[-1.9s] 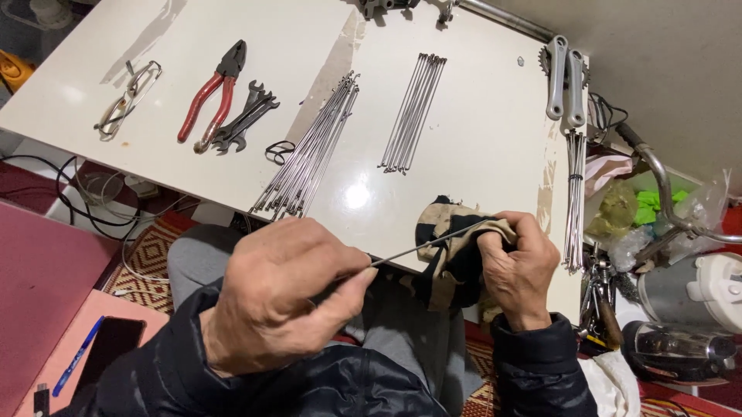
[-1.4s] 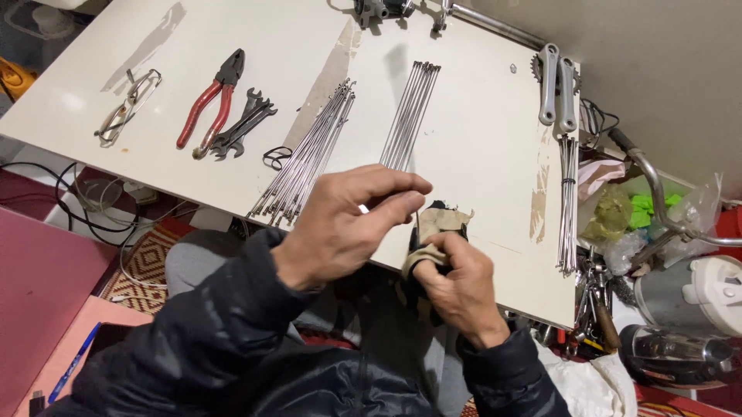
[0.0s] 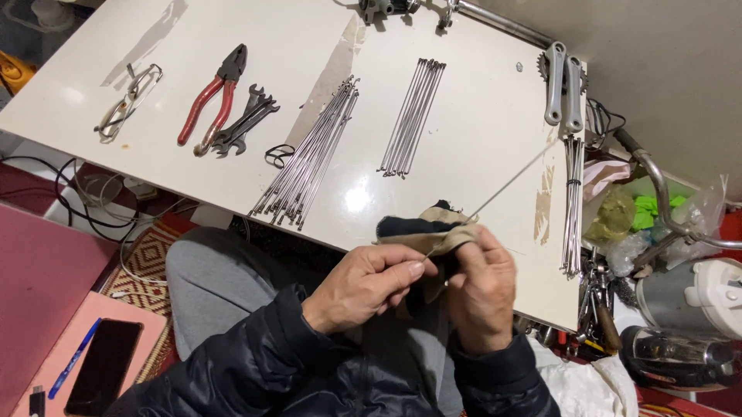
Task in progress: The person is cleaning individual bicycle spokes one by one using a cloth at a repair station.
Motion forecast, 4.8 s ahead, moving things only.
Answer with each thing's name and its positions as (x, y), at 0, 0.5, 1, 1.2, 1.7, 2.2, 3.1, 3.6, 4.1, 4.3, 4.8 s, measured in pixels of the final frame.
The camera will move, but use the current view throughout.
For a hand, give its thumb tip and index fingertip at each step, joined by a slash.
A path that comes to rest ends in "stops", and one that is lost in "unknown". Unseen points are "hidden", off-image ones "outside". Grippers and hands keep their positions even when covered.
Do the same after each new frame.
metal bicycle spoke: (486, 205) (453, 250) (481, 212) (457, 246) (484, 202) (470, 239) (456, 238) (439, 248) (433, 254) (431, 253) (424, 257)
black and beige striped cloth: (431, 241) (462, 238) (437, 245) (466, 237) (427, 244) (462, 245) (454, 245) (465, 243) (454, 251) stops
left hand: (421, 266)/(436, 276) (388, 302)/(401, 307) (405, 277)/(410, 277) (390, 298)/(401, 302) (407, 267)/(411, 267) (390, 289)/(402, 295) (377, 289)/(389, 297) (356, 288)/(365, 296) (365, 282)/(369, 294) (363, 280)/(366, 282) (365, 282)/(357, 295)
right hand: (454, 241)/(448, 243) (520, 209)/(515, 212) (469, 227)/(463, 229) (525, 204)/(521, 208) (430, 242)/(425, 255) (520, 214)/(524, 222) (509, 214)/(507, 213) (530, 204)/(513, 207) (499, 220)/(503, 214) (498, 228)/(502, 216) (483, 229)/(486, 218)

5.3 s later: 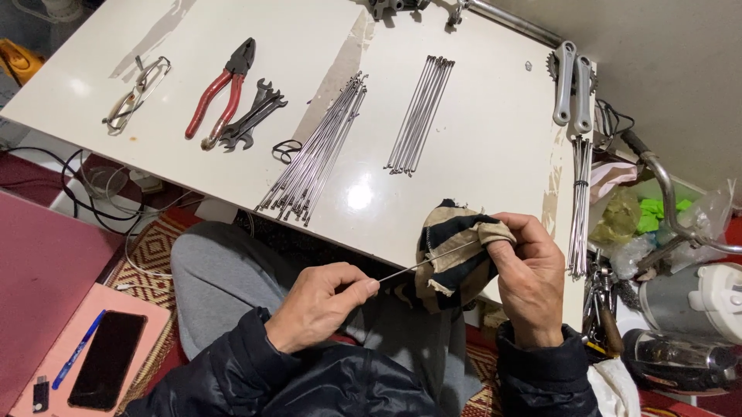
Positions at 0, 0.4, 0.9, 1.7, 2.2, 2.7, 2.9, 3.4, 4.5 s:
metal bicycle spoke: (432, 258) (426, 255) (423, 256) (422, 257) (418, 258) (418, 260) (414, 260) (412, 265) (392, 236)
black and beige striped cloth: (456, 250) (453, 251) (448, 254) (447, 255) (445, 256) (443, 256) (443, 257) (442, 255) (450, 256)
left hand: (375, 283)/(372, 298) (368, 276)/(360, 285) (367, 274)/(356, 286) (367, 273)/(363, 297) (366, 268)/(354, 278) (366, 273)/(356, 287) (363, 269)/(352, 279) (358, 276)/(352, 298) (355, 262)/(353, 276)
right hand: (489, 230)/(491, 221) (485, 233)/(484, 222) (475, 236)/(473, 227) (483, 241)/(480, 227) (473, 251)/(467, 239) (471, 248)/(468, 237) (468, 254)/(462, 241) (469, 264)/(464, 248) (487, 244)/(495, 233)

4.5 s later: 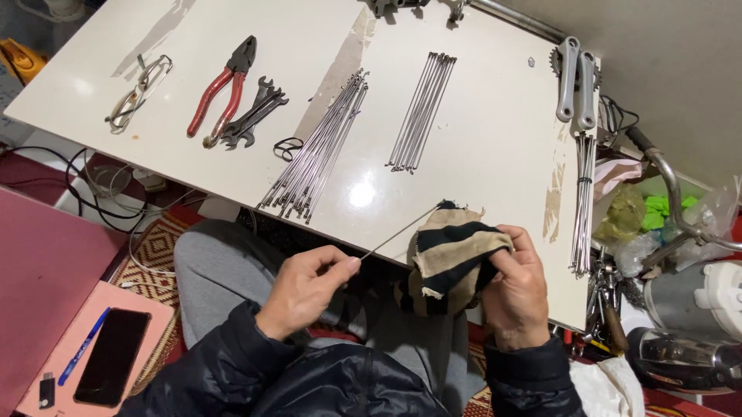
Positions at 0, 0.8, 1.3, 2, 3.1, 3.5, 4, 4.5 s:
metal bicycle spoke: (394, 235) (417, 283) (419, 279) (421, 276) (423, 277) (422, 269) (426, 273) (434, 264)
left hand: (357, 260)/(355, 275) (396, 310)/(405, 315) (398, 311)/(391, 308) (400, 306)/(392, 308) (384, 316)/(394, 312) (390, 308)/(378, 301) (392, 307)/(396, 312) (398, 302)/(397, 294)
right hand: (489, 243)/(498, 232) (487, 234)/(500, 224) (492, 234)/(509, 223) (496, 230)/(510, 221) (497, 234)/(516, 225) (489, 235)/(507, 224) (495, 231)/(514, 222) (486, 231)/(514, 212)

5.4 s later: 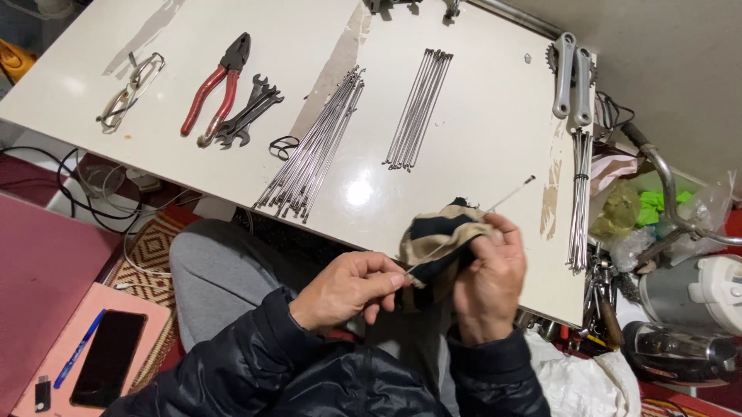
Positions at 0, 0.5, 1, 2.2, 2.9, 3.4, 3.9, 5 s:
metal bicycle spoke: (452, 241) (468, 217) (445, 256) (449, 221) (408, 199) (421, 104) (421, 99) (403, 111)
black and beige striped cloth: (439, 247) (434, 245) (467, 241) (431, 239) (471, 239) (449, 245) (447, 247) (439, 251)
left hand: (402, 278)/(409, 280) (410, 273)/(412, 275) (388, 299)/(394, 308) (400, 274)/(394, 280) (380, 261)/(382, 266) (405, 155)/(400, 152) (405, 134)/(397, 134) (397, 194)/(391, 189)
right hand: (465, 234)/(491, 212) (452, 235)/(476, 215) (518, 223)/(535, 202) (435, 244)/(454, 223) (534, 224)/(561, 213) (474, 231)/(489, 217) (476, 228)/(485, 219) (469, 228)/(470, 223)

